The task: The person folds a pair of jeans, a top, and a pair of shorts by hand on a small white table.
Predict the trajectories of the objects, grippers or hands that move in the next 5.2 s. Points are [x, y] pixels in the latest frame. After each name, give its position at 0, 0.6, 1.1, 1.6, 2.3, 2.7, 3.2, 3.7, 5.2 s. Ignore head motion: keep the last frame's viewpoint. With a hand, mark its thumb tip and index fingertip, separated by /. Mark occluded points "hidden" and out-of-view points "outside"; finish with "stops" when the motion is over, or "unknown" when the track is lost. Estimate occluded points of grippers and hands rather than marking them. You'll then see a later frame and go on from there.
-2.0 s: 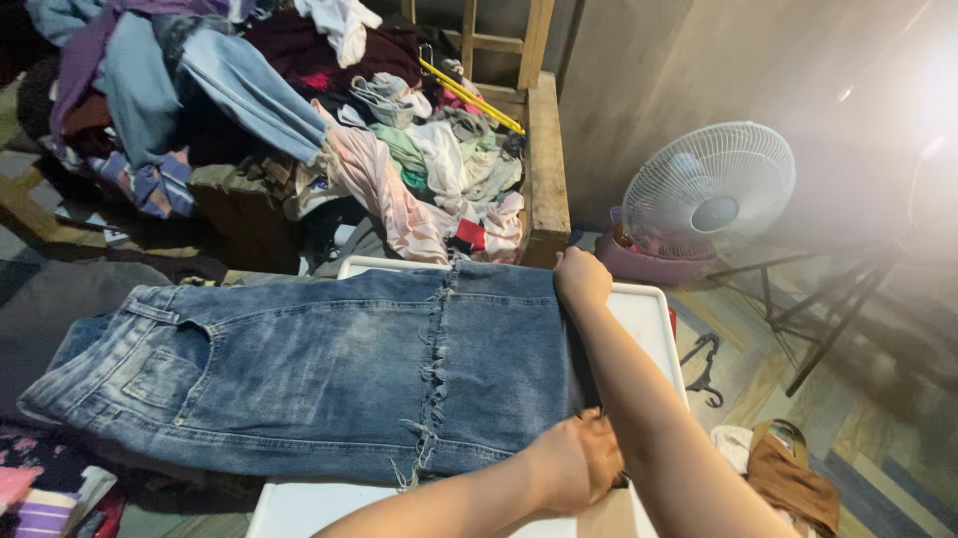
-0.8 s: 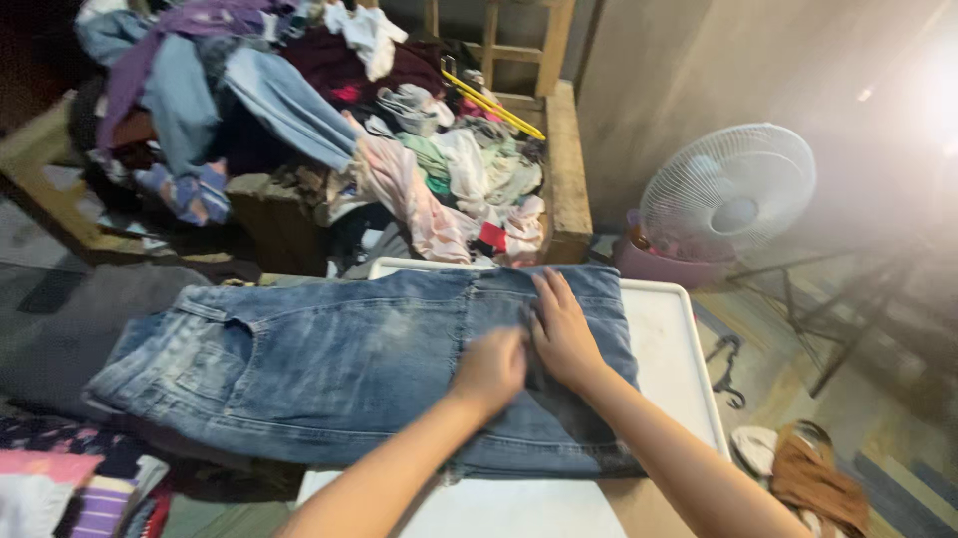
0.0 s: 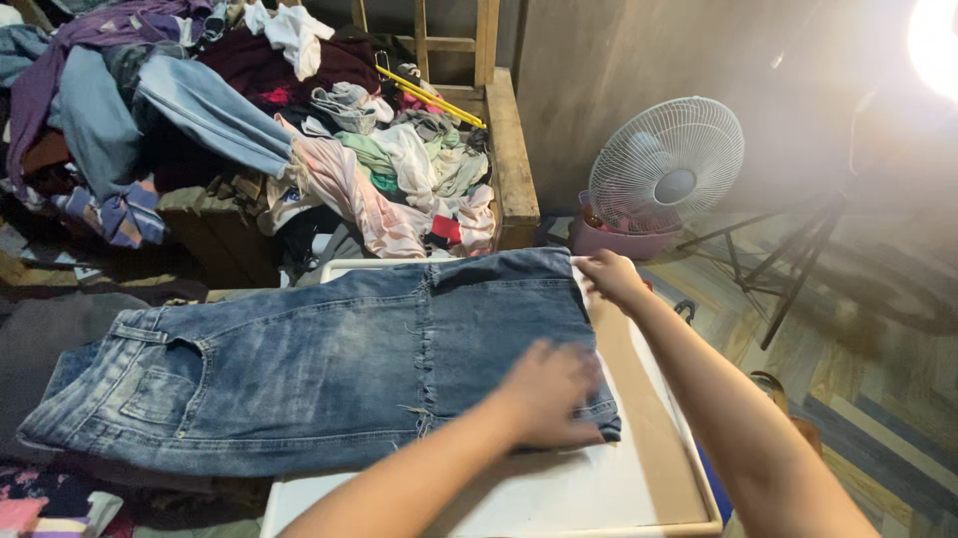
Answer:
blue denim jeans: [329, 371] [332, 372] [332, 367] [332, 371] [338, 377] [370, 368] [348, 372] [328, 360] [393, 367]
left hand: [582, 433]/[581, 375] [610, 438]/[604, 417] [614, 427]/[619, 423] [616, 454]/[618, 444] [500, 300]/[478, 263] [519, 321]/[490, 283] [328, 261]/[380, 267] [320, 285]/[326, 280] [520, 477]/[506, 432]
right hand: [576, 265]/[582, 274] [562, 253]/[558, 245] [554, 250]/[557, 247] [554, 248]/[554, 251] [533, 297]/[559, 265] [590, 335]/[596, 333] [394, 317]/[376, 314] [341, 501]/[314, 432] [517, 259]/[534, 261]

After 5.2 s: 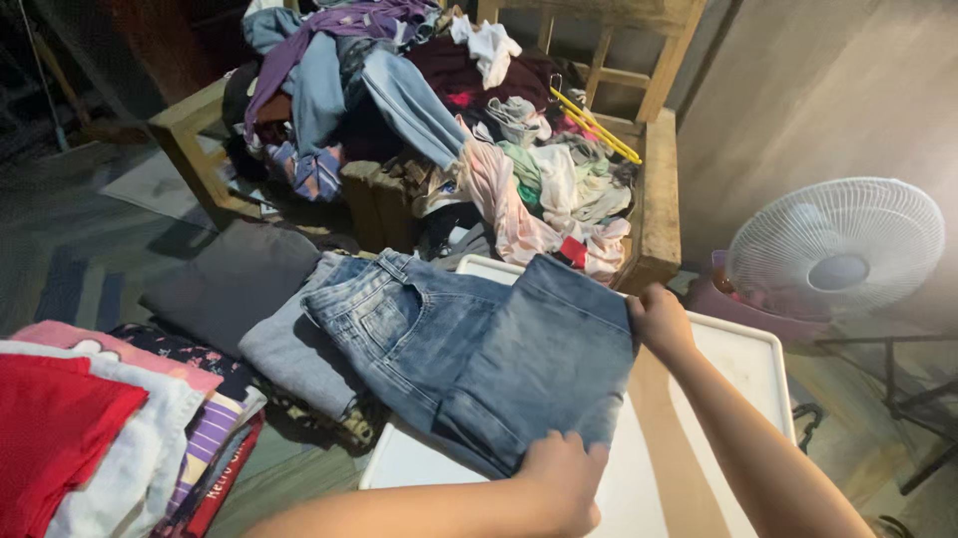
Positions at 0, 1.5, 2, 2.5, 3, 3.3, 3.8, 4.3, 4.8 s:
blue denim jeans: [486, 359] [581, 330] [607, 350] [515, 335] [511, 340] [517, 337] [498, 318] [503, 308] [510, 333]
left hand: [586, 506]/[583, 457] [572, 385]/[559, 333] [571, 300]/[583, 304] [486, 273]/[484, 266] [482, 310]/[449, 294] [477, 341]/[465, 275] [537, 369]/[546, 336] [522, 428]/[544, 415] [511, 297]/[488, 261]
right hand: [631, 294]/[647, 302] [688, 298]/[679, 272] [686, 281]/[684, 262] [537, 268]/[529, 248] [531, 287]/[531, 268] [586, 277]/[593, 275] [592, 281]/[596, 278] [601, 297]/[607, 294] [577, 317]/[601, 334]

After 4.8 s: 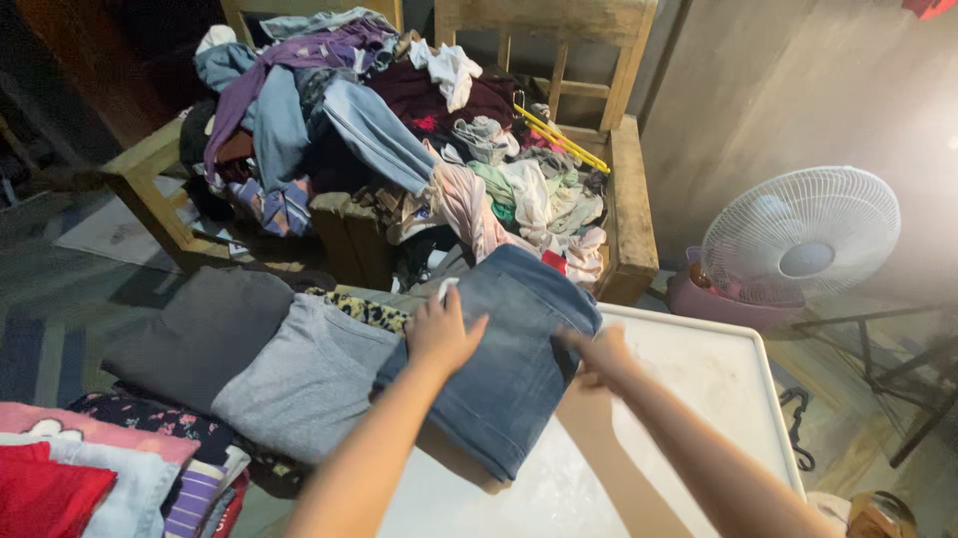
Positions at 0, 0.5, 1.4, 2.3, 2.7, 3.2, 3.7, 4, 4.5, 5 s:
blue denim jeans: [494, 359] [487, 348] hidden hidden hidden hidden outside outside outside outside
left hand: [491, 323]/[464, 290] [449, 305]/[413, 291] unknown
right hand: [559, 334]/[585, 348] [536, 318]/[517, 306] outside outside outside outside outside outside outside outside

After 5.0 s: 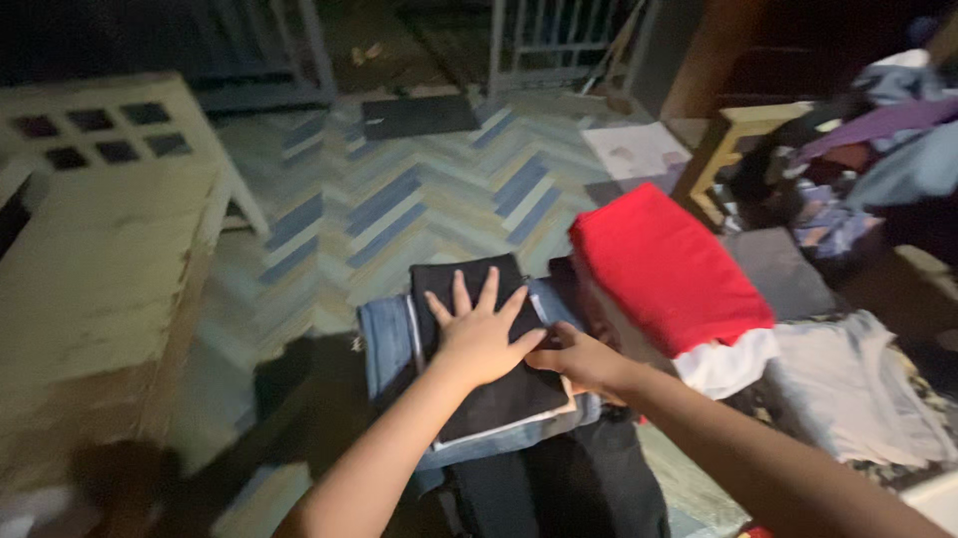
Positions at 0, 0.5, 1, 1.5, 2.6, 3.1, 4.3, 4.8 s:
left hand: [539, 328]/[522, 282] [530, 356]/[516, 306] [528, 352]/[516, 302] [935, 384]/outside outside outside outside outside
right hand: [535, 353]/[540, 332] [569, 296]/[566, 254] [635, 254]/[644, 216] outside outside outside unknown

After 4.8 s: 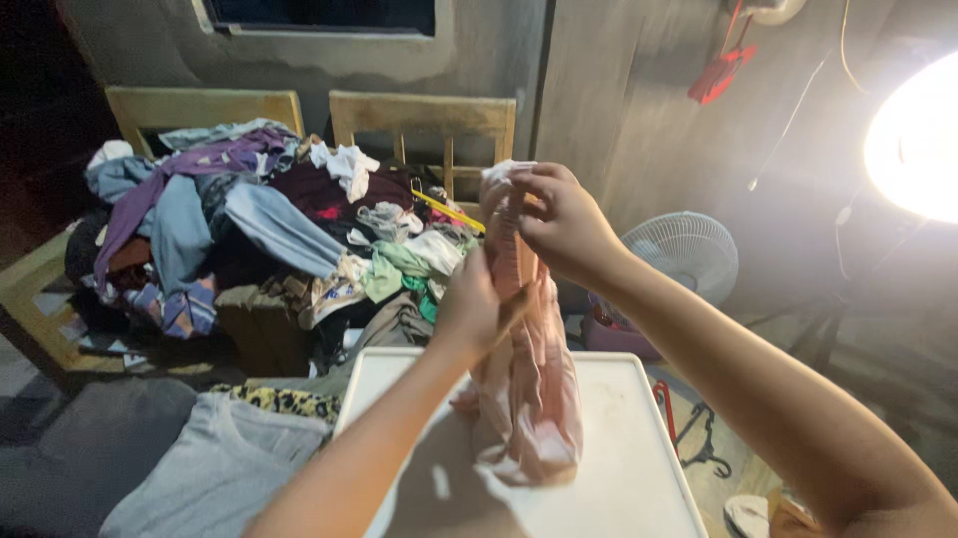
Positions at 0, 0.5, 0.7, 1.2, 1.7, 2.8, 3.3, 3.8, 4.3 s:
light pink shorts: [524, 344] [503, 366] [511, 346] [526, 429] [521, 417] [522, 343] [557, 306] [513, 384] [539, 343]
left hand: [518, 287]/[483, 267] [475, 243]/[486, 262] [389, 258]/[401, 281] [438, 411]/[416, 419] [450, 331]/[472, 334] [462, 304]/[484, 275] [397, 274]/[402, 279] [520, 277]/[514, 268] [414, 274]/[436, 286]
right hand: [518, 214]/[505, 189] [561, 299]/[549, 297] [636, 231]/[628, 240] [538, 341]/[533, 329] [504, 364]/[499, 362] [573, 236]/[553, 228] [747, 162]/[714, 159] [521, 347]/[524, 340] [651, 206]/[633, 206]

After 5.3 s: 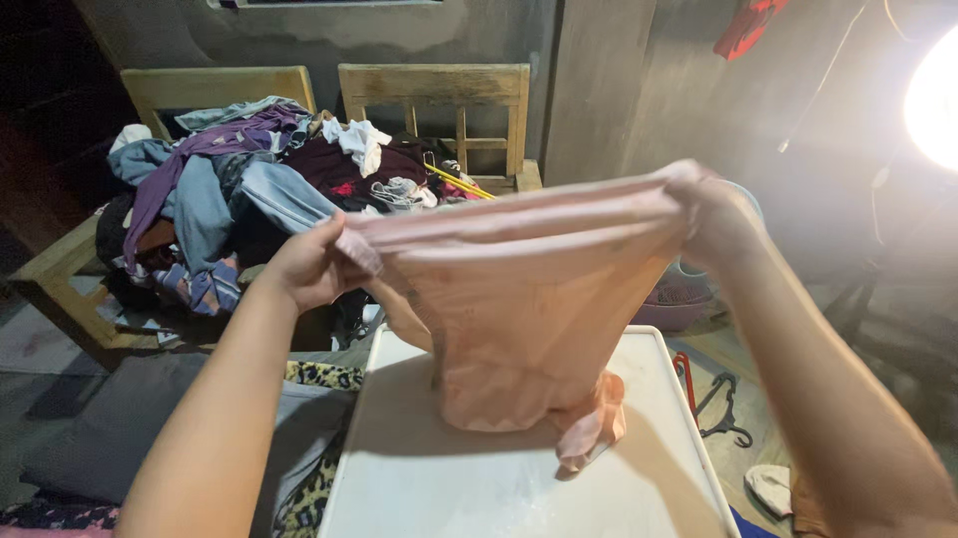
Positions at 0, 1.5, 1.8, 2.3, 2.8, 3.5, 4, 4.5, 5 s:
light pink shorts: [516, 306] [534, 275] [513, 280] [522, 262] [524, 275] [522, 343] [472, 309] [495, 286] [530, 312]
left hand: [341, 210]/[375, 221] [339, 157]/[328, 139] [302, 161]/[283, 154] [329, 158]/[336, 153] [365, 182]/[360, 153] [547, 238]/[552, 217] [460, 173]/[453, 182] [417, 182]/[409, 176] [424, 189]/[430, 176]
right hand: [675, 180]/[654, 180] [752, 125]/[727, 109] [717, 166]/[711, 153] [738, 137]/[738, 135] [739, 143]/[727, 143] [551, 204]/[529, 228] [525, 280]/[503, 266] [593, 162]/[579, 137] [631, 165]/[620, 144]

